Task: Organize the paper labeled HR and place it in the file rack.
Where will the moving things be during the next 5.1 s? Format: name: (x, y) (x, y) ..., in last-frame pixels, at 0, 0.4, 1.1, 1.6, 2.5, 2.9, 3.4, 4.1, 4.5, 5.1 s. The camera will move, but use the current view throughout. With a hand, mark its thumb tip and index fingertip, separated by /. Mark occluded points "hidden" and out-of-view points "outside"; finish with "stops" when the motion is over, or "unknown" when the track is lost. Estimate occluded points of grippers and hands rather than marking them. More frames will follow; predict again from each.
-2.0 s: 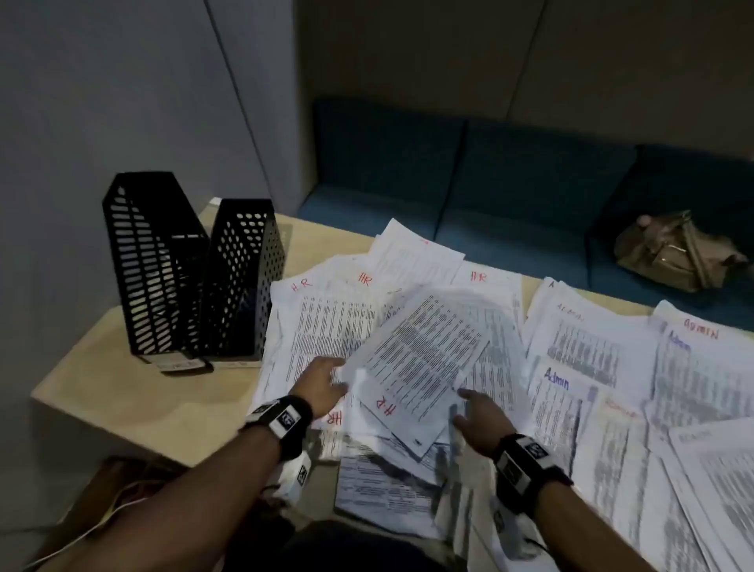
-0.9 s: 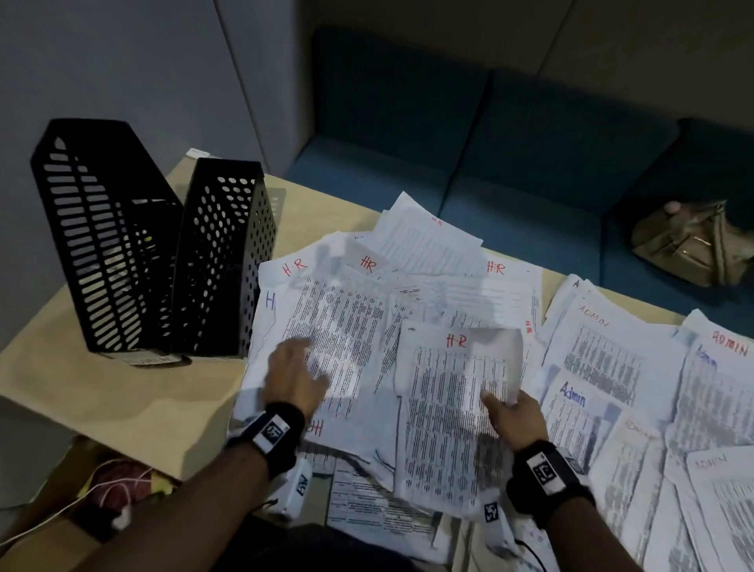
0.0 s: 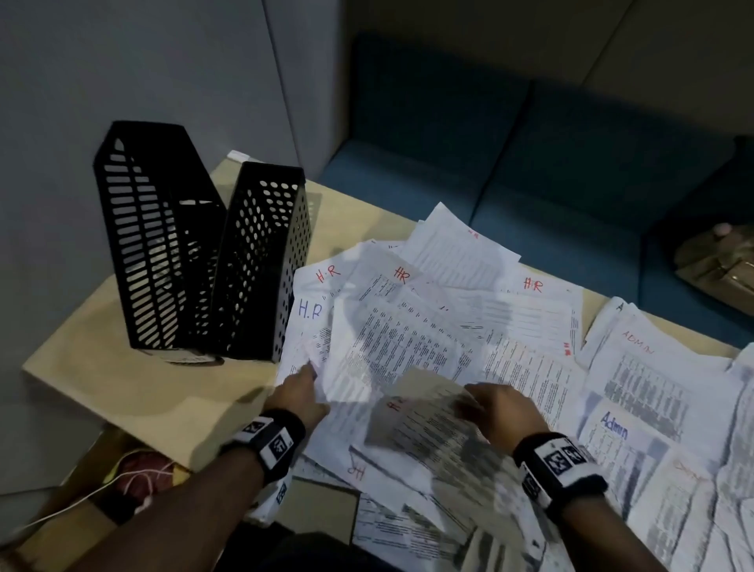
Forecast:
stack of HR papers: (442, 454) (428, 450) (496, 453) (450, 464) (444, 441) (416, 413) (443, 377) (459, 358) (407, 402) (374, 444)
printed sheet with red HR label: (383, 366) (391, 351) hidden hidden hidden hidden hidden hidden hidden hidden
printed sheet with red HR label: hidden hidden (399, 366) (399, 376) (404, 373) (405, 339) hidden hidden hidden hidden
left hand: (328, 401)/(312, 373) (348, 369)/(357, 370) (360, 394)/(348, 371) (354, 399)/(324, 373) (383, 370)/(386, 369) (361, 361)/(359, 356) (341, 329)/(331, 310) (382, 336)/(378, 336) (383, 348)/(367, 334) (349, 383)/(361, 341)
right hand: (454, 404)/(462, 414) (413, 403)/(409, 394) (505, 410)/(505, 411) (462, 411)/(454, 402) (449, 396)/(440, 391) (464, 355)/(462, 357) (502, 337)/(509, 335) (507, 347)/(512, 346) (445, 369)/(477, 346) (410, 380)/(422, 352)

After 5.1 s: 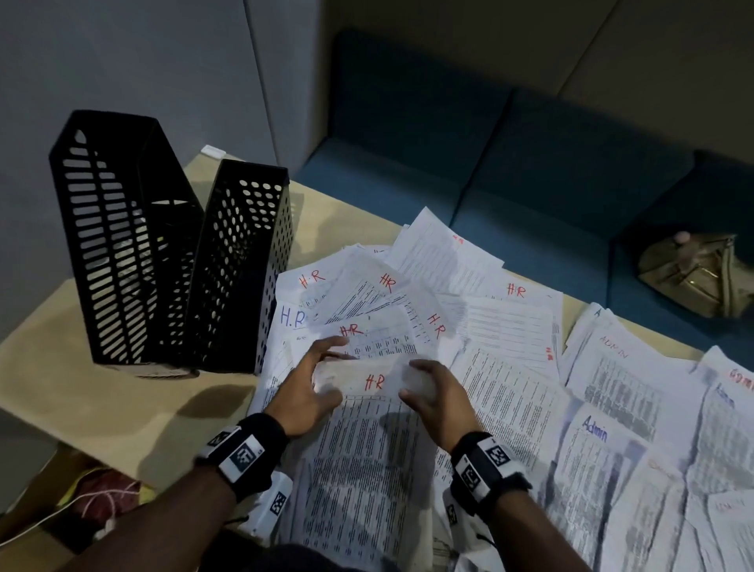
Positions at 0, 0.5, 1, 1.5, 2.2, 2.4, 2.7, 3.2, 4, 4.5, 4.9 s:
stack of HR papers: (365, 460) (357, 460) (327, 438) (314, 437) (317, 445) (312, 445) (318, 425) (378, 404) (364, 464) (361, 466) (319, 446)
HR sheet with printed table: (365, 339) (365, 339) (379, 339) (398, 324) hidden hidden hidden hidden hidden hidden hidden
printed sheet with red HR label: (501, 419) (501, 419) (501, 419) (501, 419) (488, 467) (470, 465) (446, 435) (389, 388) hidden hidden hidden
sheets with black HR label: hidden hidden hidden hidden (405, 402) (405, 402) (405, 402) (405, 402) (405, 402) (405, 402) (429, 427)
left hand: (339, 397)/(351, 353) (334, 385)/(321, 367) (290, 402)/(291, 394) (283, 401)/(285, 390) (287, 396)/(285, 380) (279, 396)/(277, 383) (283, 379)/(278, 371) (329, 355)/(337, 352) (367, 385)/(362, 349) (366, 388)/(350, 338) (283, 385)/(293, 359)
right hand: (401, 391)/(412, 361) (393, 375)/(400, 347) (417, 347)/(425, 357) (437, 327)/(440, 327) (454, 448)/(425, 429) (448, 455)/(413, 421) (461, 363)/(455, 355) (429, 384)/(431, 375) (412, 372)/(422, 354) (406, 370)/(412, 369) (446, 424)/(471, 378)

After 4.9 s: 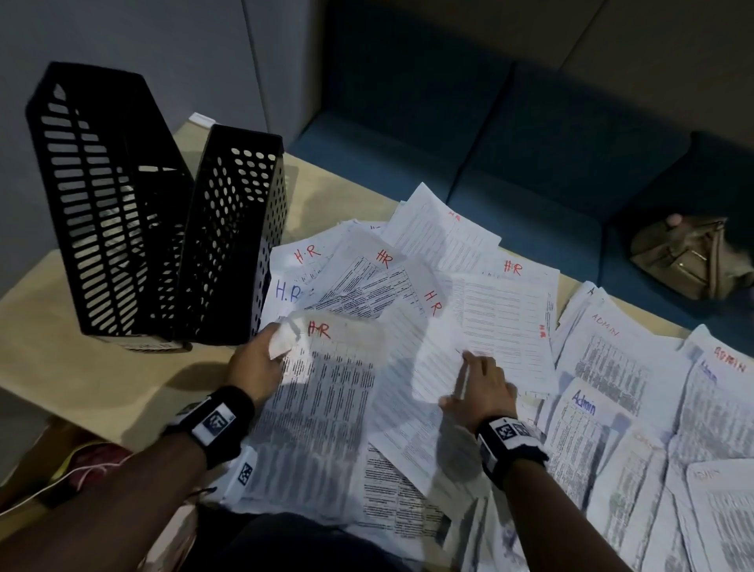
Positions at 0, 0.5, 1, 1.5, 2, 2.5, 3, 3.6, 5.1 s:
stack of HR papers: (316, 419) (316, 423) (320, 409) (352, 400) (352, 405) (377, 400) (378, 421) (383, 425) (329, 407)
sheets with black HR label: (424, 401) (436, 405) (484, 349) (472, 381) (494, 343) (409, 392) hidden hidden hidden
creased sheets with red HR labels: (365, 287) (365, 287) (365, 287) (365, 287) (365, 287) (365, 287) (365, 287) (365, 287) (363, 263)
left hand: (279, 359)/(289, 334) (274, 367)/(292, 340) (288, 346)/(293, 335) (306, 338)/(306, 326) (304, 345)/(305, 330) (322, 326)/(310, 305) (344, 357)/(359, 309) (360, 357)/(364, 307) (293, 357)/(290, 333)
right hand: (441, 398)/(466, 354) (468, 367)/(483, 355) (520, 356)/(528, 355) (515, 373)/(518, 374) (528, 351)/(563, 332) (446, 380)/(467, 358) (416, 371)/(446, 349) (407, 353)/(443, 328) (407, 327)/(437, 331)

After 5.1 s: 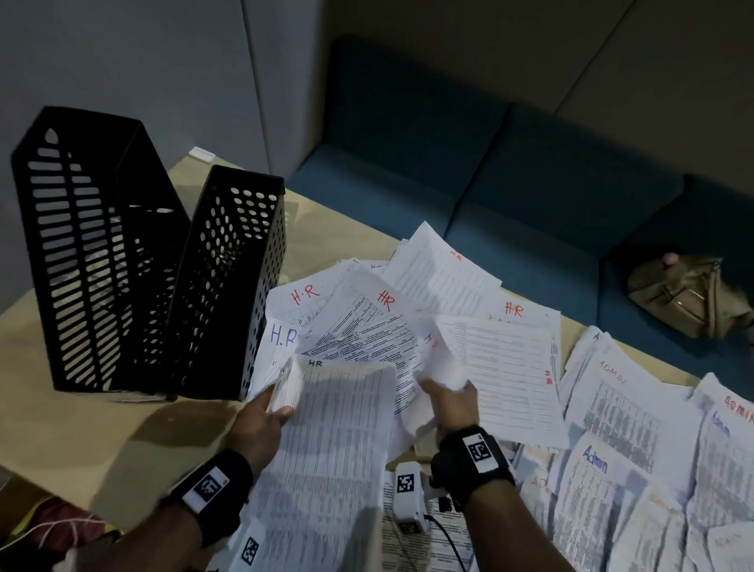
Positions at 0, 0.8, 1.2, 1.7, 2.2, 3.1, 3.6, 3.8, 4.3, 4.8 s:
stack of HR papers: (324, 466) (320, 458) (328, 455) (326, 459) (361, 449) (352, 491) (342, 496) (338, 492) (341, 498) (336, 506)
creased sheets with red HR labels: (371, 330) (417, 349) (471, 409) (539, 362) (396, 424) hidden hidden hidden hidden hidden
sheet with small red HR label: hidden (345, 320) (345, 320) (345, 320) (345, 320) (345, 320) (345, 320) (357, 348) (434, 337) (407, 381)
left hand: (287, 409)/(285, 381) (282, 407)/(278, 385) (295, 404)/(292, 385) (288, 394)/(291, 382) (323, 388)/(325, 381) (350, 404)/(369, 390) (311, 420)/(320, 388) (313, 413)/(322, 401) (306, 417)/(317, 393) (275, 433)/(293, 418)
right hand: (409, 376)/(440, 378) (468, 358)/(488, 351) (488, 389)/(517, 387) (566, 369)/(578, 375) (426, 408)/(440, 401) (409, 389)/(409, 384) (429, 370)/(422, 382) (410, 370)/(427, 370) (489, 358)/(497, 362) (448, 378)/(451, 384)

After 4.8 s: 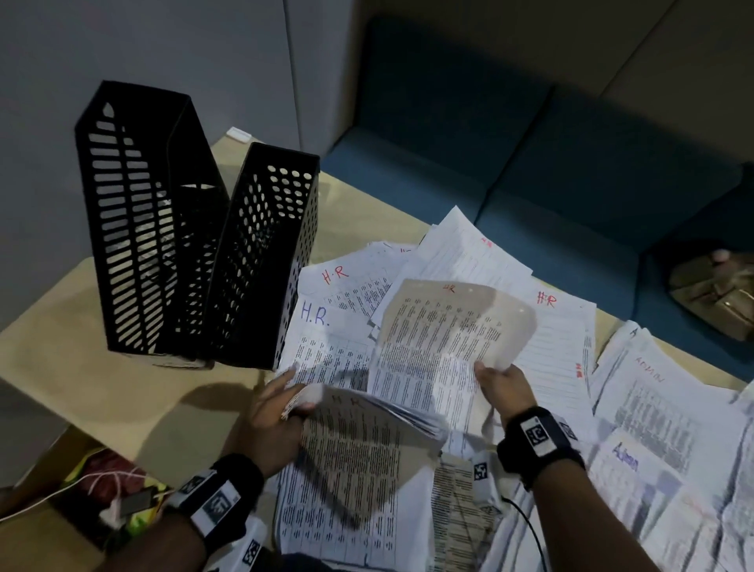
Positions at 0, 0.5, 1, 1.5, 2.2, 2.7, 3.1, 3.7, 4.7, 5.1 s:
stack of HR papers: (359, 478) (355, 466) (366, 476) (368, 405) (379, 422) (367, 457) (365, 463) (353, 452) (348, 437) (349, 436)
sheet with small red HR label: (445, 354) (457, 364) (435, 401) (636, 251) (397, 428) hidden hidden hidden hidden hidden
HR sheet with dense text: (462, 513) (462, 513) (462, 513) (462, 513) (462, 513) (462, 513) (462, 513) (461, 560) (498, 384) (504, 386)
left hand: (304, 406)/(321, 392) (309, 394)/(308, 372) (325, 389)/(324, 376) (319, 344)/(321, 338) (323, 340)/(321, 336) (347, 391)/(358, 335) (362, 389)/(356, 343) (324, 376)/(318, 371) (307, 369)/(303, 346) (308, 371)/(309, 348)
right hand: (474, 364)/(476, 370) (478, 374)/(487, 388) (445, 375)/(444, 360) (683, 270)/(681, 293) (426, 394)/(430, 379) (446, 359)/(444, 339) (431, 380)/(423, 356) (434, 511)/(423, 460) (499, 376)/(507, 329) (429, 390)/(437, 333)

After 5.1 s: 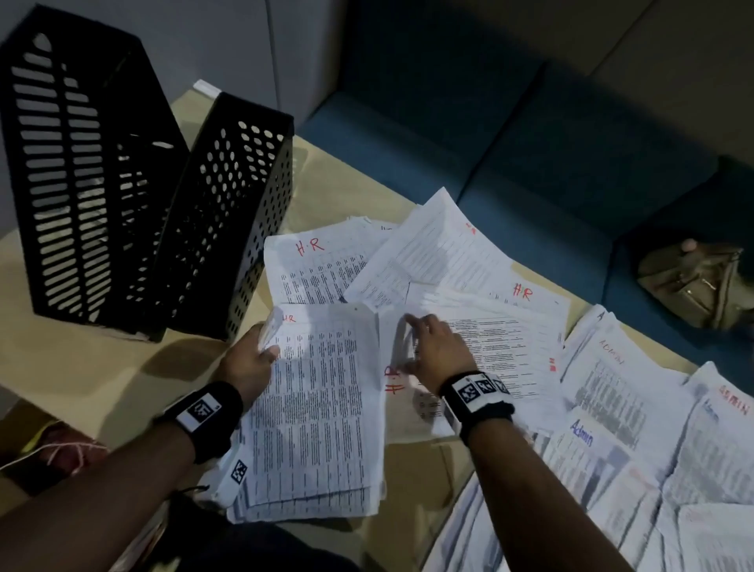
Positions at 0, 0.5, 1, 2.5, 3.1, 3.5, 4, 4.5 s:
stack of HR papers: (316, 410) (315, 409) (313, 411) (291, 415) (288, 412) (298, 414) (334, 426) (334, 431)
HR sheet with dense text: (465, 366) (464, 372) (447, 393) (429, 321) (398, 414) (383, 415) (324, 460) hidden
faintly printed HR sheet: (501, 324) (501, 324) (498, 348) (359, 402) (347, 380) (384, 379) hidden hidden
left hand: (276, 345)/(277, 322) (274, 343)/(273, 319) (272, 345)/(274, 320) (274, 346)/(281, 314) (274, 343)/(266, 325) (292, 348)/(290, 323) (319, 345)/(305, 320) (300, 371)/(325, 323)
right hand: (398, 367)/(410, 311) (409, 354)/(414, 304) (418, 346)/(417, 323) (522, 254)/(517, 249) (483, 364)/(492, 368) (442, 376)/(472, 375) (392, 380)/(397, 370) (396, 356)/(405, 342)

